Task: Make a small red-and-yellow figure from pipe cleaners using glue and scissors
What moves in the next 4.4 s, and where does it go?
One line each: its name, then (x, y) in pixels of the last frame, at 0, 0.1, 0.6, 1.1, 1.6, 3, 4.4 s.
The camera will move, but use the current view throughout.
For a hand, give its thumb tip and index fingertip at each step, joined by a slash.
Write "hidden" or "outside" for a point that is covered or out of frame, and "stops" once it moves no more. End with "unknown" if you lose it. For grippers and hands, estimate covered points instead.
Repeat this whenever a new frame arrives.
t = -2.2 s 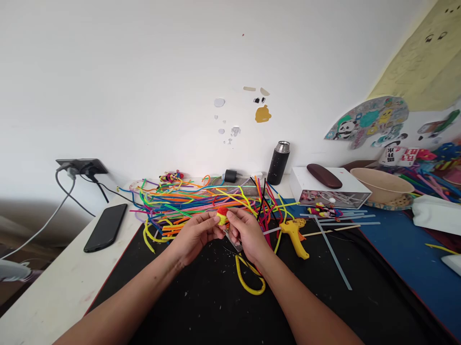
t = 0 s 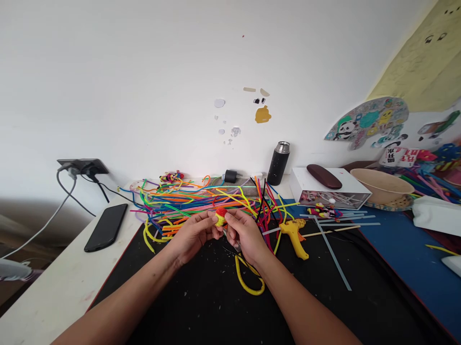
left hand: (220, 218)/(218, 223) (221, 218)/(218, 223) (220, 216)/(221, 223) (222, 219)/(223, 224) (222, 219)/(223, 225) (217, 231)/(218, 212) (217, 232)/(218, 213)
right hand: (226, 213)/(222, 216) (225, 213)/(222, 216) (227, 211)/(225, 217) (227, 211)/(226, 219) (228, 211)/(226, 220) (219, 220)/(220, 234) (220, 218)/(213, 234)

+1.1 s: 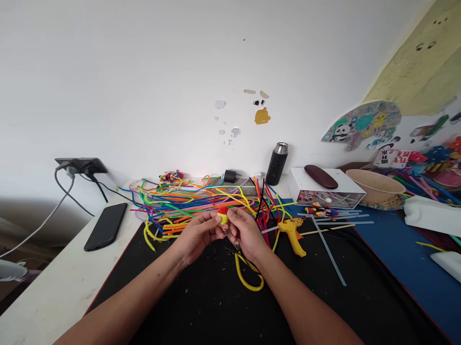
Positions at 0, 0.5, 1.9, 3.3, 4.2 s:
red-and-yellow pipe cleaner figure: (223, 216) (224, 216) (216, 220) stops
left hand: (224, 217)/(224, 222) (223, 217)/(224, 223) (218, 229)/(219, 211) (218, 230)/(219, 211) (216, 226)/(217, 211)
right hand: (228, 209)/(227, 217) (229, 209)/(227, 218) (221, 218)/(221, 232) (221, 216)/(214, 232) (216, 221)/(217, 228)

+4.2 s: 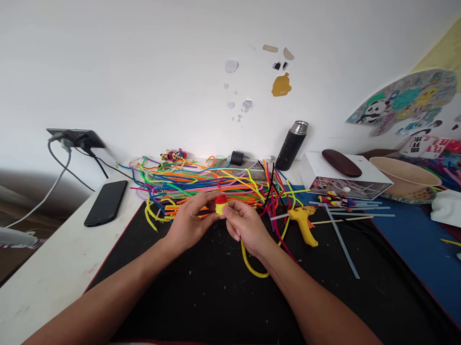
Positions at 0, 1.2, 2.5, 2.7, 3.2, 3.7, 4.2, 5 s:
left hand: (222, 210)/(224, 194) (222, 211)/(223, 195) (225, 214)/(223, 196) (224, 211)/(221, 193) (220, 210)/(223, 195) (222, 212)/(223, 197) (223, 213)/(224, 197) (227, 219)/(224, 189)
right hand: (223, 205)/(223, 212) (224, 203)/(223, 213) (226, 203)/(226, 216) (228, 200)/(230, 219) (222, 206)/(219, 205) (222, 206)/(221, 210) stops

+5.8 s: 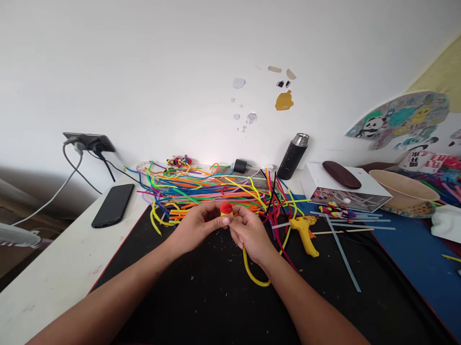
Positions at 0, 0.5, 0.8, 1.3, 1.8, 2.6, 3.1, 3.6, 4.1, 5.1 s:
left hand: (232, 218)/(233, 214) (228, 212)/(224, 210) stops

